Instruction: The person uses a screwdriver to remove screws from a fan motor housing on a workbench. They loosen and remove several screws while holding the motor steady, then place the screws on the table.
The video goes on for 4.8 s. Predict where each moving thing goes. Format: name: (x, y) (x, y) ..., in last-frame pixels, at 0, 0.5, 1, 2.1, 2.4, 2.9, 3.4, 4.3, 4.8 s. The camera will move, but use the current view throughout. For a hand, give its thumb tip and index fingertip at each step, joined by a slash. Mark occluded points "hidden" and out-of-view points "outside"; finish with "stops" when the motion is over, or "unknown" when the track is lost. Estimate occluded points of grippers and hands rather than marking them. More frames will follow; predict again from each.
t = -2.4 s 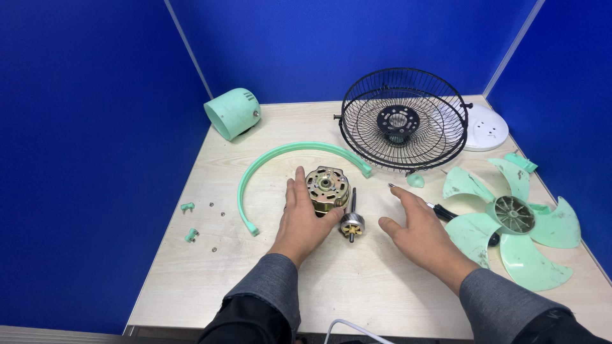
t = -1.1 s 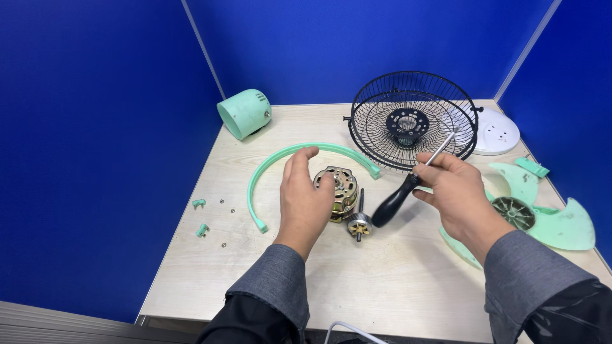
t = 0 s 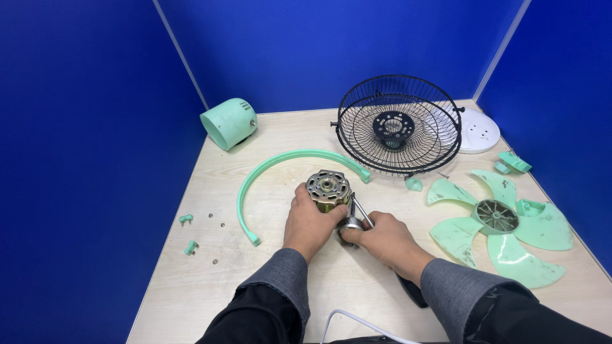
brass-colored metal fan motor housing: (329, 190) (327, 189) (327, 188) (330, 189) (327, 189) (315, 183) (319, 181) (322, 195) (324, 195)
silver motor rotor with shaft: (350, 226) (376, 211) (389, 184) (381, 182) (376, 178) (396, 170) (380, 189) (377, 186) (375, 191)
black-handled screwdriver: (398, 270) (402, 244) (416, 222) (413, 211) (410, 210) (419, 215) (388, 183) (424, 201) (409, 205)
left hand: (345, 211)/(303, 185) (342, 208)/(304, 184) (343, 206)/(305, 180) (340, 212)/(309, 175) (341, 209)/(305, 177) (294, 178)/(313, 187) (304, 177)/(310, 181) (336, 209)/(301, 183) (335, 212)/(303, 183)
right hand: (343, 235)/(362, 240) (387, 213)/(378, 220) (399, 197)/(385, 181) (392, 170)/(389, 191) (379, 179)/(384, 180) (415, 169)/(390, 173) (382, 201)/(388, 185) (403, 184)/(399, 190) (409, 182)/(399, 190)

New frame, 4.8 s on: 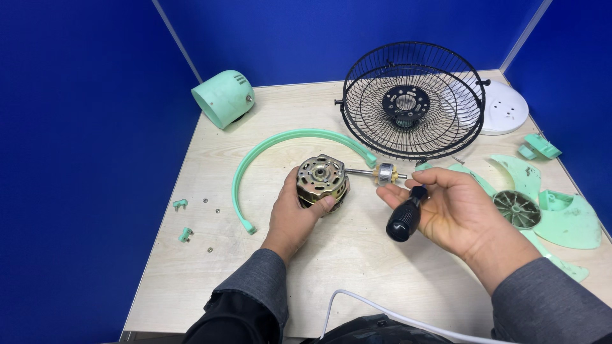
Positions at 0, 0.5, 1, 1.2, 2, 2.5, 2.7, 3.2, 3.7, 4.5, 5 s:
black-handled screwdriver: (416, 199) (384, 208) (397, 219) (398, 211) (372, 210) (374, 201) (374, 201) (354, 176) (346, 163) stops
left hand: (334, 201)/(300, 168) (316, 201)/(288, 169) (327, 208)/(287, 170) (330, 213)/(289, 170) (331, 213)/(293, 172) (332, 212)/(293, 170) (331, 211)/(295, 171) (332, 214)/(296, 168) (329, 208)/(294, 166) (335, 204)/(298, 159) (335, 205)/(309, 148)
right hand: (417, 172)/(405, 179) (380, 218)/(378, 201) (411, 242)/(398, 216) (417, 228)/(412, 209) (392, 220)/(386, 202) (387, 213)/(383, 193) (391, 212)/(386, 193) (355, 180)/(377, 148) (336, 164)/(345, 134) (333, 167)/(338, 138) (348, 149)/(349, 127)

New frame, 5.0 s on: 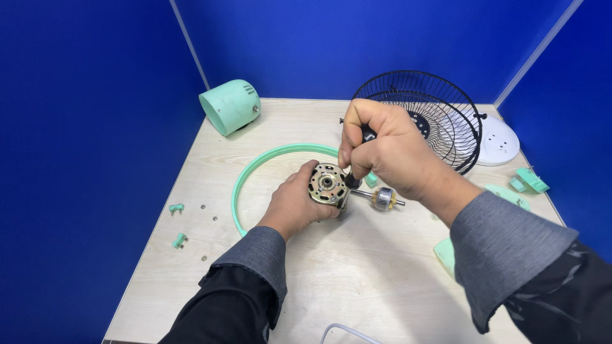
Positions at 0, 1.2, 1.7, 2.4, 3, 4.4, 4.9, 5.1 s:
black-handled screwdriver: (355, 176) (303, 214) (373, 179) (372, 179) (355, 176) (358, 168) (362, 152) (363, 158)
left hand: (337, 219)/(315, 163) (329, 192)/(318, 160) (335, 220)/(314, 159) (336, 220)/(314, 160) (333, 221)/(316, 161) (334, 219)/(315, 159) (341, 214)/(318, 160) (342, 213)/(320, 159)
right hand: (357, 163)/(361, 143) (295, 240)/(305, 211) (383, 168)/(402, 130) (382, 171)/(399, 135) (360, 149)/(371, 137) (352, 162)/(350, 143) (352, 162)/(346, 131) (348, 167)/(343, 137)

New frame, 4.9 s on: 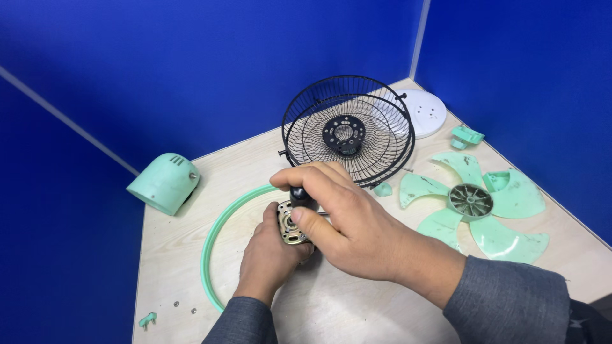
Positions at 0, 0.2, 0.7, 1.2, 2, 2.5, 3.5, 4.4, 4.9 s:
black-handled screwdriver: (301, 201) (305, 203) (300, 220) (287, 227) (278, 229) (281, 226) (283, 224) (291, 221) (299, 225)
left hand: (313, 249)/(271, 202) (314, 249)/(273, 201) (310, 255)/(269, 202) stops
right hand: (294, 214)/(277, 185) (293, 220)/(278, 189) (303, 196)/(284, 175) (278, 203)/(261, 180) (265, 207)/(255, 185) (275, 201)/(262, 183) (280, 197)/(270, 178) (289, 192)/(281, 175) (296, 197)/(291, 175)

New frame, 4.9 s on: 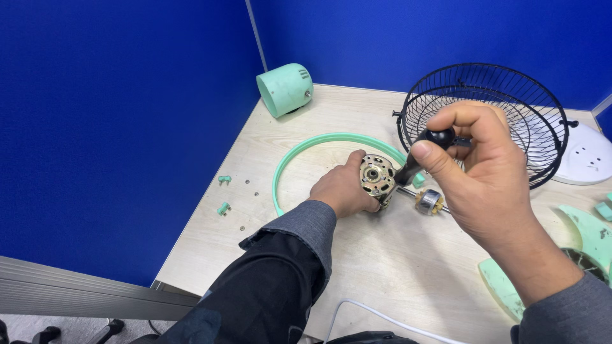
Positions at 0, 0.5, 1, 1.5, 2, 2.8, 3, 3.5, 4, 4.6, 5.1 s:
brass-colored metal fan motor housing: (377, 180) (379, 179) (376, 180) (377, 181) (376, 180) (375, 182) (377, 196) stops
black-handled screwdriver: (407, 172) (406, 167) (400, 172) (416, 179) (411, 174) (420, 172) (405, 171) (399, 168) (400, 172) (400, 171) (403, 177)
left hand: (377, 213)/(359, 154) (377, 211)/(358, 152) (375, 212)/(357, 153) (375, 213)/(358, 153) (376, 212)/(359, 152) (368, 198)/(366, 140) (410, 200)/(408, 165) (407, 188)/(408, 168) (402, 198)/(395, 167) (402, 190)/(406, 165) (401, 196)/(402, 169)
right hand: (420, 145)/(429, 122) (424, 144)/(431, 118) (427, 148)/(425, 122) (431, 151)/(436, 137) (432, 153)/(427, 130) (443, 153)/(440, 121) (424, 152)/(421, 113) (408, 145)/(394, 128) (403, 146)/(407, 121) (411, 139)/(401, 122) (405, 146)/(398, 123)

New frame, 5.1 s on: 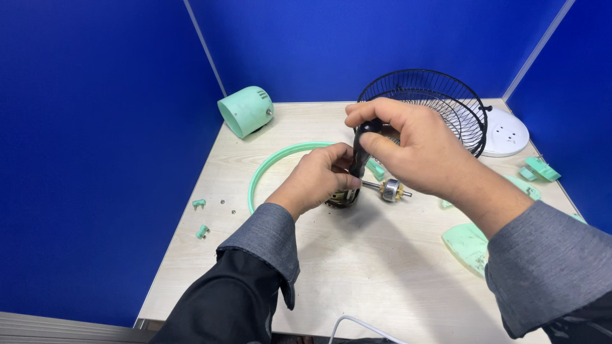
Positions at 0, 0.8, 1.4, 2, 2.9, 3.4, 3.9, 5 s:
brass-colored metal fan motor housing: (343, 190) (340, 188) (341, 185) (341, 178) (338, 161) (344, 162) stops
black-handled screwdriver: (359, 162) (353, 162) (351, 165) (426, 191) (400, 220) (395, 219) (408, 217) (402, 223)
left hand: (365, 184)/(362, 161) (361, 181)/(365, 160) (335, 195)/(344, 157) (330, 218)/(338, 153) (349, 166)/(326, 146) (350, 161)/(340, 145) stops
right hand: (355, 135)/(346, 117) (356, 142)/(344, 121) (361, 161)/(337, 134) (443, 146)/(445, 120) (359, 169)/(356, 157) (356, 168)/(355, 151) (368, 163)/(360, 151) (362, 174)/(358, 150)

